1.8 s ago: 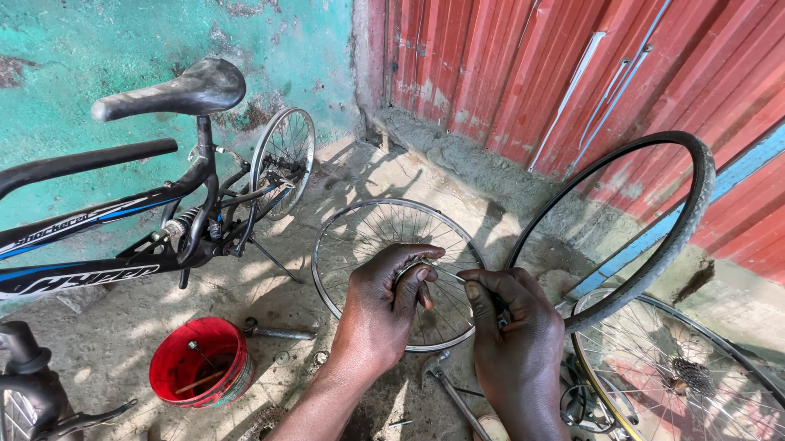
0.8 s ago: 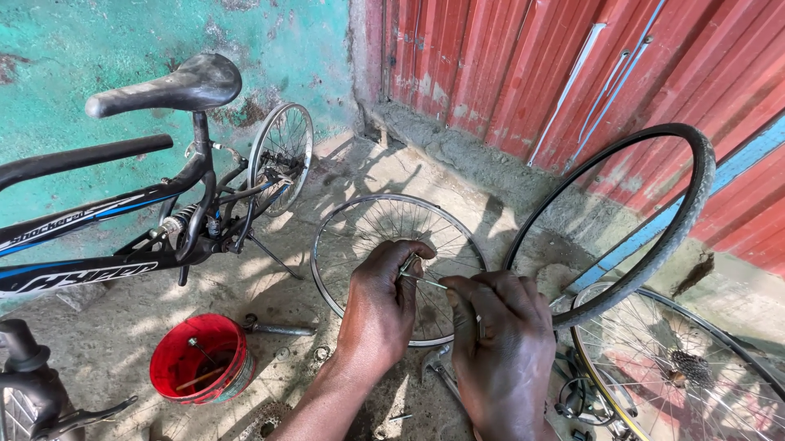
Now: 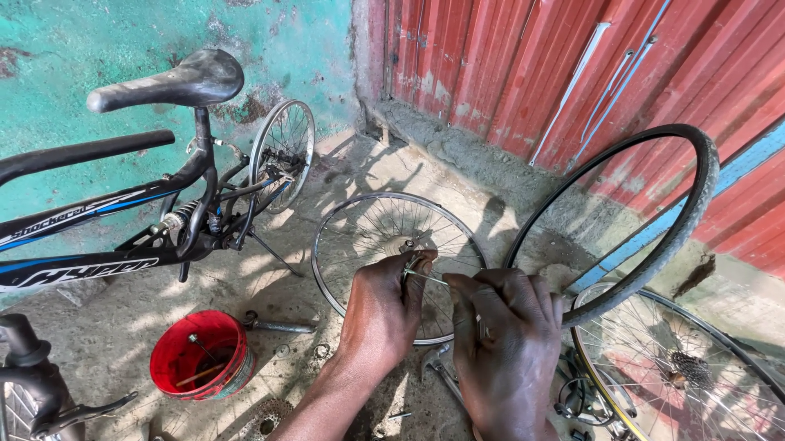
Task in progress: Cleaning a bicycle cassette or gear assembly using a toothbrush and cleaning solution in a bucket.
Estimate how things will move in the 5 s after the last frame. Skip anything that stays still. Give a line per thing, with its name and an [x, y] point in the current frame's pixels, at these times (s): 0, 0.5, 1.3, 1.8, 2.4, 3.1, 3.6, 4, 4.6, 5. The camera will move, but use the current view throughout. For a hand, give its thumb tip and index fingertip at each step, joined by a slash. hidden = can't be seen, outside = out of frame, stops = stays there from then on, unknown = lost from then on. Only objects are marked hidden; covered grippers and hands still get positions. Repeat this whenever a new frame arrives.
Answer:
small metal sprocket: [410, 265] [415, 271] [418, 269] [413, 273] [415, 270] [417, 276] [415, 278] [418, 278] [404, 282] [318, 276]
thin metal scraping blade: [432, 279] [446, 275] [453, 271] [432, 285] [448, 275] [442, 279] [437, 286] [438, 287] [410, 301] [392, 320]
left hand: [431, 260]/[437, 274] [428, 273]/[428, 297] [429, 277]/[445, 276] [426, 282]/[440, 292] [411, 286]/[440, 266] [417, 305]/[428, 287] [418, 313]/[422, 294] [414, 312]/[418, 303] [395, 303]/[403, 317] [318, 302]/[312, 317]
right hand: [461, 294]/[448, 278] [466, 285]/[458, 273] [471, 279]/[472, 274] [450, 291]/[452, 285] [464, 280]/[466, 278] [456, 282]/[462, 282] [447, 287]/[456, 287] [448, 286]/[458, 287] [418, 298]/[430, 300] [407, 319]/[401, 313]

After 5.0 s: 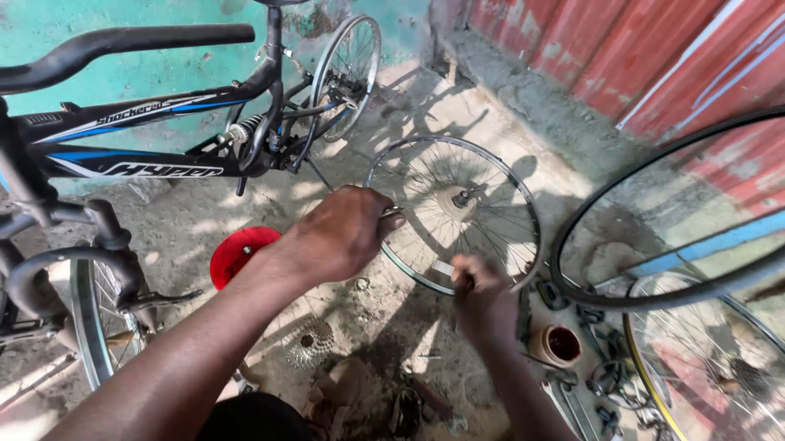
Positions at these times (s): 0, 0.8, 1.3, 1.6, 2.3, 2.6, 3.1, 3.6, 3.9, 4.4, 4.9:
small metal sprocket: [390, 212] [220, 290] [263, 304] [257, 302] [237, 267] [254, 263] [238, 263] [245, 264] [244, 264] [249, 264] [244, 262]
red plastic bucket: [243, 255] [243, 255] [283, 265] [286, 268] [248, 263] stops
left hand: [388, 239]/[378, 253] [236, 282]/[228, 290] [266, 301]/[270, 294] [264, 301]/[263, 294] [239, 261]/[241, 255] [269, 260]/[271, 257] [257, 252]/[262, 260] [258, 260]/[257, 257] [245, 254]/[261, 267] [257, 256]/[266, 269] [254, 258]/[258, 277]
right hand: [463, 272]/[457, 264] [265, 284]/[250, 285] [280, 299]/[283, 300] [301, 291]/[304, 297] [301, 262]/[289, 251] [297, 237]/[286, 235] [288, 246]/[283, 248] [297, 242]/[291, 244] [298, 245]/[291, 240] [283, 250]/[280, 250] [279, 250]/[276, 251]

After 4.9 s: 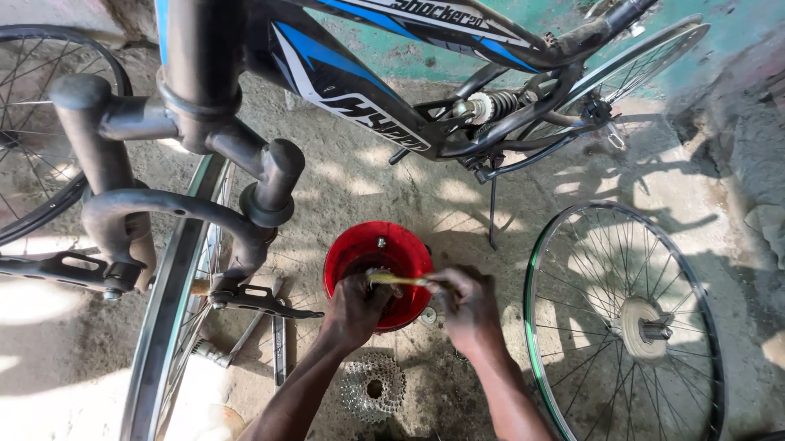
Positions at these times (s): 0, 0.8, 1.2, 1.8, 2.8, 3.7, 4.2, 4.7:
yellow toothbrush: [410, 282] [422, 278] [406, 303] [399, 283] [394, 286] [398, 313] [424, 326] [415, 309]
left hand: [393, 283]/[385, 310] [397, 282]/[402, 309] [376, 261]/[382, 283] [391, 278]/[396, 270] [379, 271]/[387, 277] [371, 267]/[379, 265] [381, 274]/[386, 277] [391, 281]/[400, 294]
right hand: [427, 287]/[422, 285] [442, 286]/[435, 284] [433, 338]/[426, 309] [413, 320]/[404, 287] [408, 326]/[403, 296] [421, 369]/[404, 330] [435, 366]/[432, 335] [429, 347]/[424, 314]

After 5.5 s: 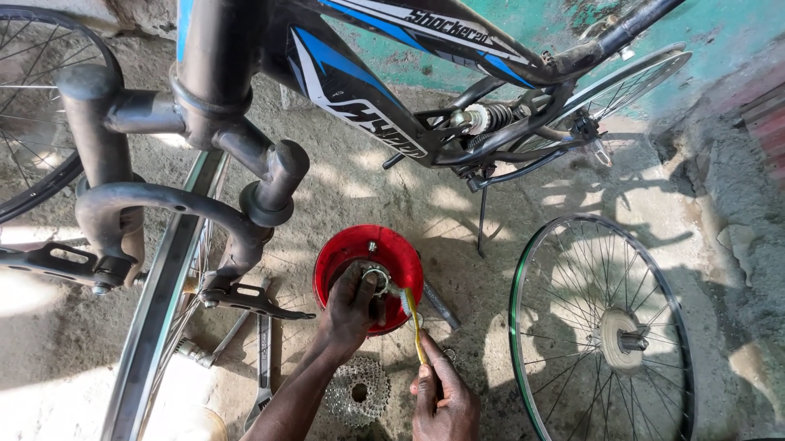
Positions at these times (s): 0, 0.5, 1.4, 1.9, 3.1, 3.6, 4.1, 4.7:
yellow toothbrush: [417, 327] [407, 315] [397, 333] [395, 325] [399, 301] [401, 314] [397, 310] [423, 326]
left hand: [375, 274]/[378, 290] [385, 279]/[388, 295] [381, 276]/[389, 293] [370, 280]/[380, 290] [385, 288]/[396, 279] [384, 275]/[388, 297] stops
right hand: [428, 366]/[424, 331] [416, 354]/[414, 318] [408, 373]/[405, 342] [409, 370]/[404, 338] [408, 347]/[408, 312] [412, 362]/[406, 324] [408, 359]/[405, 320] [434, 367]/[430, 338]

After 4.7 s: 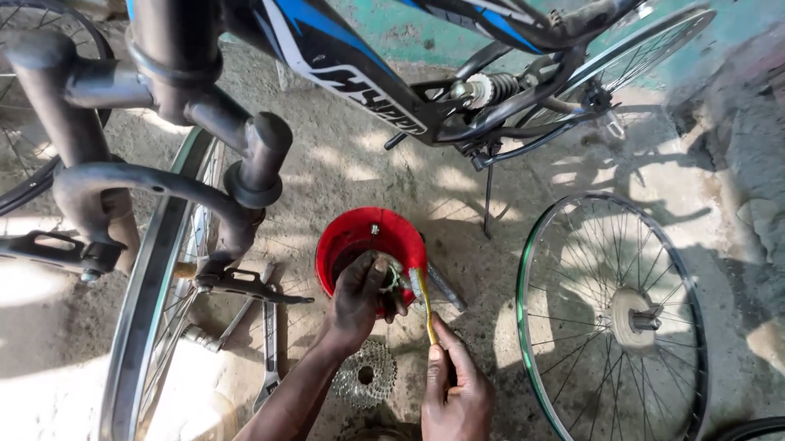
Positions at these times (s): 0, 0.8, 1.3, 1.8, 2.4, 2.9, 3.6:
small metal sprocket: [388, 276] [385, 270] [398, 297] [391, 281] [382, 271] [390, 282] [391, 289]
yellow toothbrush: [427, 309] [427, 302] [409, 291] [414, 291] [430, 327] [438, 298] [423, 286]
left hand: [383, 260]/[393, 276] [395, 270]/[395, 260] [401, 285]/[389, 319] [392, 273]/[400, 291] [381, 263]/[386, 279] [405, 284]/[414, 298] [400, 296]/[410, 302]
right hand: [438, 350]/[433, 321] [456, 342]/[445, 311] [442, 341]/[427, 297] [438, 334]/[430, 303] [448, 362]/[444, 342] [466, 338]/[460, 311] [456, 296]/[445, 285]

